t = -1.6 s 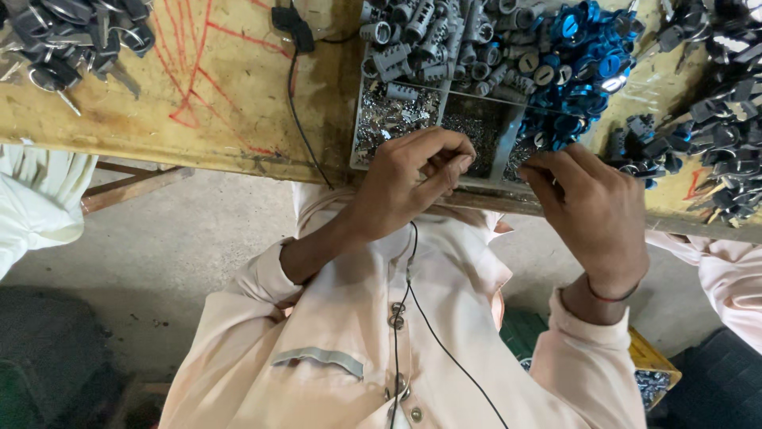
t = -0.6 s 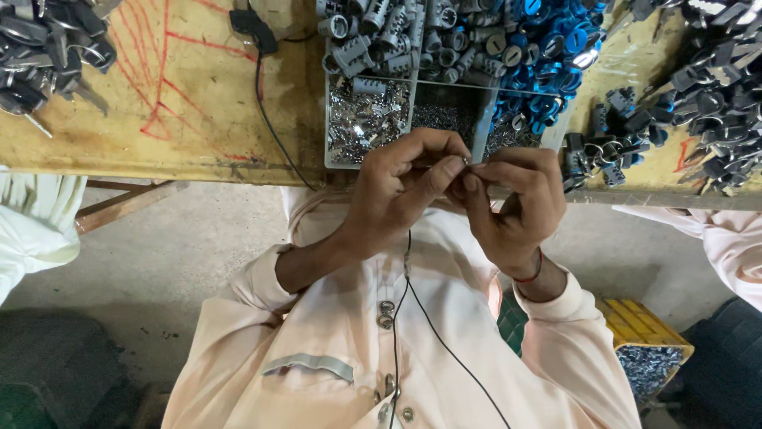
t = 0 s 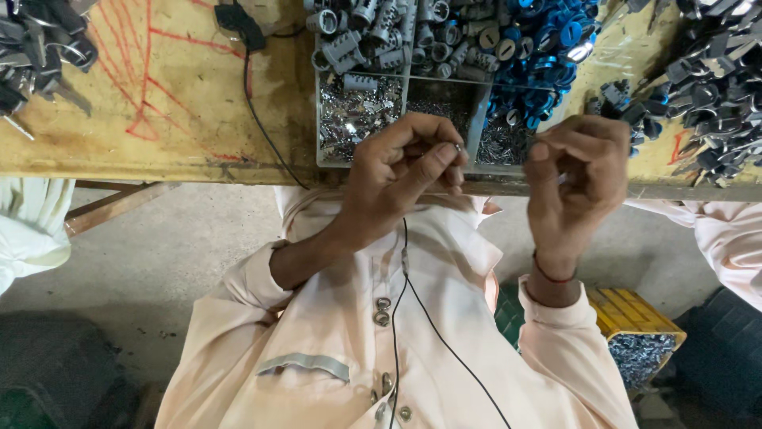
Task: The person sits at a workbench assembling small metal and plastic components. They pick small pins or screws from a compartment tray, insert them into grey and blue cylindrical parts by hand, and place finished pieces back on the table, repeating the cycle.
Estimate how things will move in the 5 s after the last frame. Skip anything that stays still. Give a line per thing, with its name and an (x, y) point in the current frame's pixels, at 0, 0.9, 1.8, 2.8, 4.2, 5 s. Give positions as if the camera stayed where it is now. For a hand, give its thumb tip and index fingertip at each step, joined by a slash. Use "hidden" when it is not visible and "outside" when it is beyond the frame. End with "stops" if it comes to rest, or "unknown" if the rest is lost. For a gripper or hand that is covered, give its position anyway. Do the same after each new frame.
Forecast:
small metal lock shutter: (458, 148) (473, 165) (464, 175) (463, 181) (467, 186) (468, 186)
tiny metal spring: (532, 139) (476, 168) hidden hidden hidden hidden
left hand: (444, 154)/(454, 144) (458, 170)/(467, 161) (459, 185)/(456, 170) (453, 185)/(454, 176) (457, 196)/(460, 182) (459, 193)/(461, 180)
right hand: (532, 145)/(540, 146) (479, 171)/(491, 165) (468, 171)/(476, 172) (504, 38)/(492, 17) (513, 33)/outside (513, 10)/outside

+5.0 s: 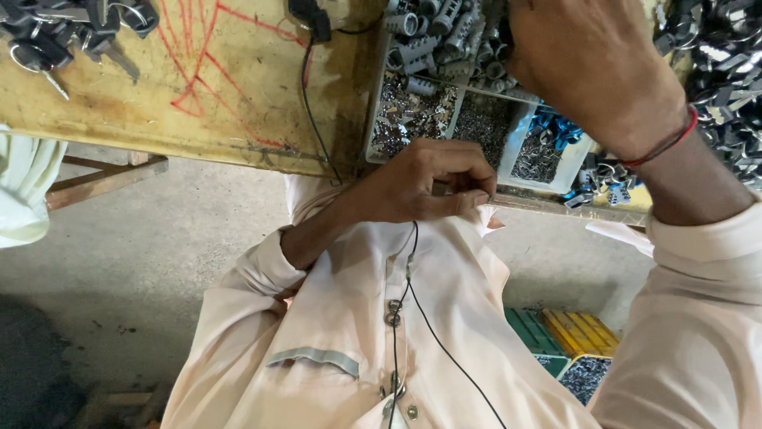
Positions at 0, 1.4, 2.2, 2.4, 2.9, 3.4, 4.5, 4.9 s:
small metal lock shutter: (492, 198) (478, 194) (482, 193) (478, 192) (479, 190) (481, 188) (470, 184) hidden
left hand: (483, 204)/(485, 192) (468, 194)/(470, 188) (472, 194)/(474, 187) (470, 194)/(473, 183) (469, 192)/(469, 184) (472, 188)/(475, 179) (469, 186)/(455, 181) (468, 186)/(457, 183)
right hand: (550, 41)/(552, 28) (642, 110)/(640, 94) (566, 316)/(565, 320) (608, 143)/(616, 129) (504, 73)/(516, 47) (543, 85)/(544, 70) (496, 194)/(487, 171) (487, 185)/(493, 171)

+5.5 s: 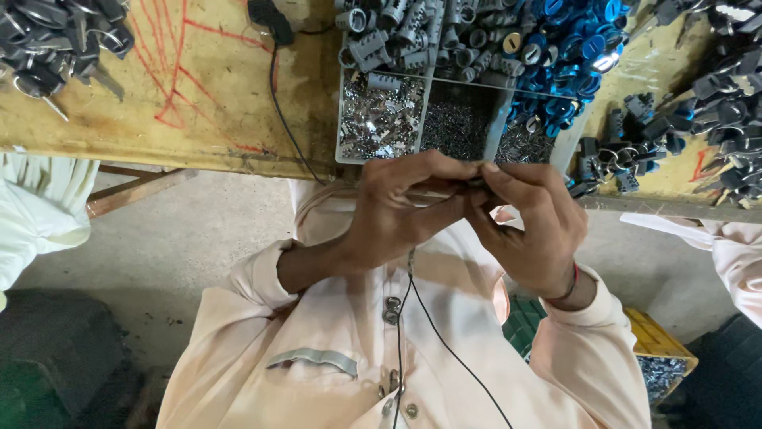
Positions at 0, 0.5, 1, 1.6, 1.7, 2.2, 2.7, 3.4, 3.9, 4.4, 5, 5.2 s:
grey lock cylinder: (475, 186) (469, 165) (472, 168) (485, 159) (485, 169) hidden hidden (454, 156) (463, 165) (460, 159) (454, 161) (435, 163)
blue lock cap: hidden hidden hidden (511, 165) (502, 172) (486, 186) (493, 204) (467, 157) (476, 166) (473, 160) (467, 161) (446, 166)
left hand: (474, 197)/(479, 173) (461, 176)/(466, 163) (466, 183)/(471, 165) (468, 184)/(485, 167) (473, 200)/(477, 178) (471, 208)/(485, 191) (488, 214)/(494, 188) (461, 164)/(470, 140) (469, 175)/(476, 150) (465, 169)/(473, 144) (461, 172)/(470, 144) (435, 165)/(451, 147)
right hand: (469, 192)/(492, 163) (619, 108)/(625, 82) (573, 55)/(591, 2) (516, 164)/(517, 142) (508, 175)/(504, 156) (497, 190)/(507, 158) (503, 200)/(516, 154) (740, 198)/(724, 196) (600, 173)/(619, 150) (670, 172)/(681, 157) (749, 201)/(708, 197) (745, 224)/(715, 222)

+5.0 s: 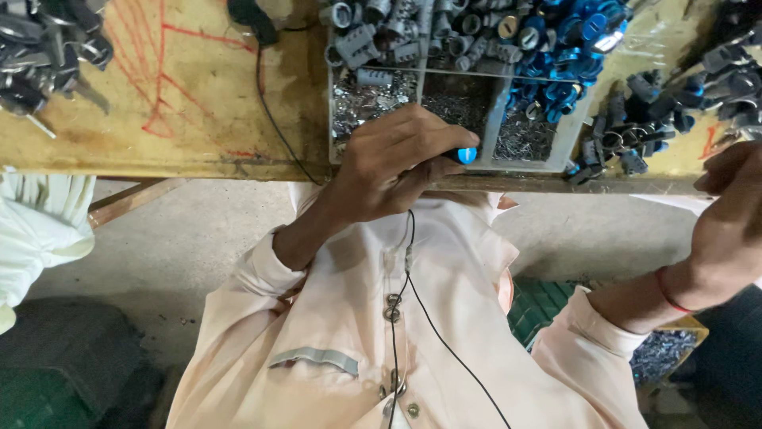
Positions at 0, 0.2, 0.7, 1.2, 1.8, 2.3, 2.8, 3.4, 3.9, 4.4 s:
grey lock cylinder: (454, 154) (434, 157) (433, 152) (517, 200) hidden hidden hidden hidden hidden hidden
blue lock cap: (467, 154) (445, 159) (446, 154) (530, 200) (582, 212) hidden hidden hidden hidden hidden
bunch of keys with lock cylinders: (623, 129) (623, 129) (636, 130) (715, 192) (625, 232) (577, 228) (700, 151) (644, 122) stops
left hand: (461, 165)/(469, 136) (435, 159)/(450, 140) (440, 156)/(449, 136) (518, 210)/(540, 188) (539, 236)/(580, 219) (551, 264)/(570, 244) (459, 152)/(478, 112) (364, 140)/(354, 133) (385, 138)/(373, 131) (376, 146)/(366, 137)
right hand: outside/(720, 173) (759, 199)/(728, 198) (619, 118)/(629, 113) outside/(751, 215) (618, 246)/(630, 219) (580, 244)/(585, 222) outside (467, 166)/(470, 152) (448, 140)/(461, 129) (448, 138)/(458, 127)

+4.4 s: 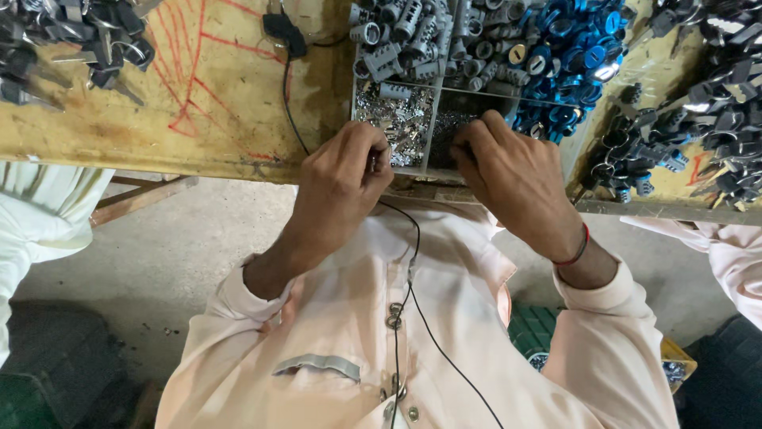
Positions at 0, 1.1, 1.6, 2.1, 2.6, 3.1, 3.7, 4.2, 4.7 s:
small metal lock shutter: hidden (472, 174) (467, 185) (455, 171) (488, 186) (489, 186) (465, 194) (456, 167) (464, 188)
tiny metal spring: hidden hidden hidden hidden (552, 178) (491, 190) hidden hidden hidden
left hand: (385, 157)/(377, 148) (459, 178)/(469, 164) (454, 192)/(458, 175) (450, 176)/(449, 166) (480, 193)/(478, 180) (477, 192)/(484, 183) (453, 195)/(459, 189) (448, 169)/(454, 164) (454, 191)/(450, 188)
right hand: (453, 155)/(463, 145) (485, 173)/(469, 176) (478, 179)/(487, 166) (525, 167)/(541, 166) (542, 174)/(553, 173) (500, 195)/(500, 195) (486, 181)/(501, 167) (484, 62)/(502, 60) (471, 201)/(471, 167)

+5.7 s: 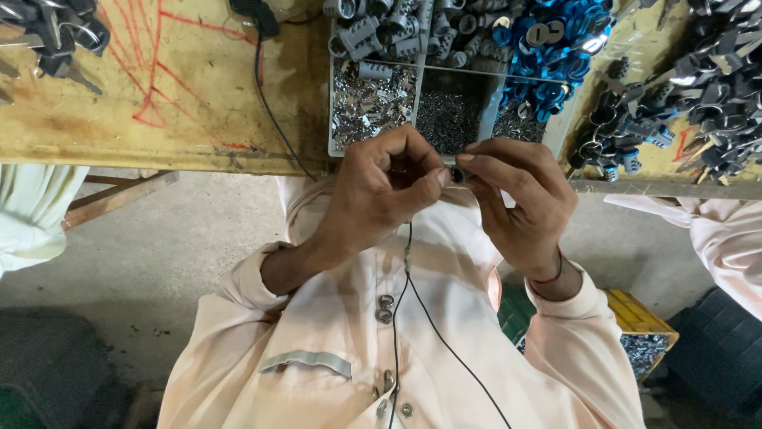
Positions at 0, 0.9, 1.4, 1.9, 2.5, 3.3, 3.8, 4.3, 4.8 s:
small metal lock shutter: (449, 173) (463, 166) hidden hidden hidden hidden hidden hidden hidden
grey lock cylinder: (458, 174) (470, 167) (453, 169) (454, 142) (461, 148) hidden hidden (428, 148) (451, 141)
blue lock cap: hidden hidden hidden hidden (482, 151) (468, 174) (483, 204) (441, 150) (463, 142)
left hand: (443, 178)/(432, 178) (457, 173)/(451, 163) (450, 179)/(450, 152) (452, 154)/(452, 136) (450, 176)/(456, 154) (454, 200)/(444, 191) (479, 209)/(489, 182) (428, 154)/(444, 133) (452, 148)/(464, 124)
right hand: (465, 170)/(473, 159) (477, 165)/(479, 159) (452, 183)/(469, 160) (515, 64)/(524, 52) (490, 156)/(495, 134) (477, 176)/(485, 168) (502, 195)/(501, 165) (688, 148)/(685, 130) (629, 113)/(642, 103)

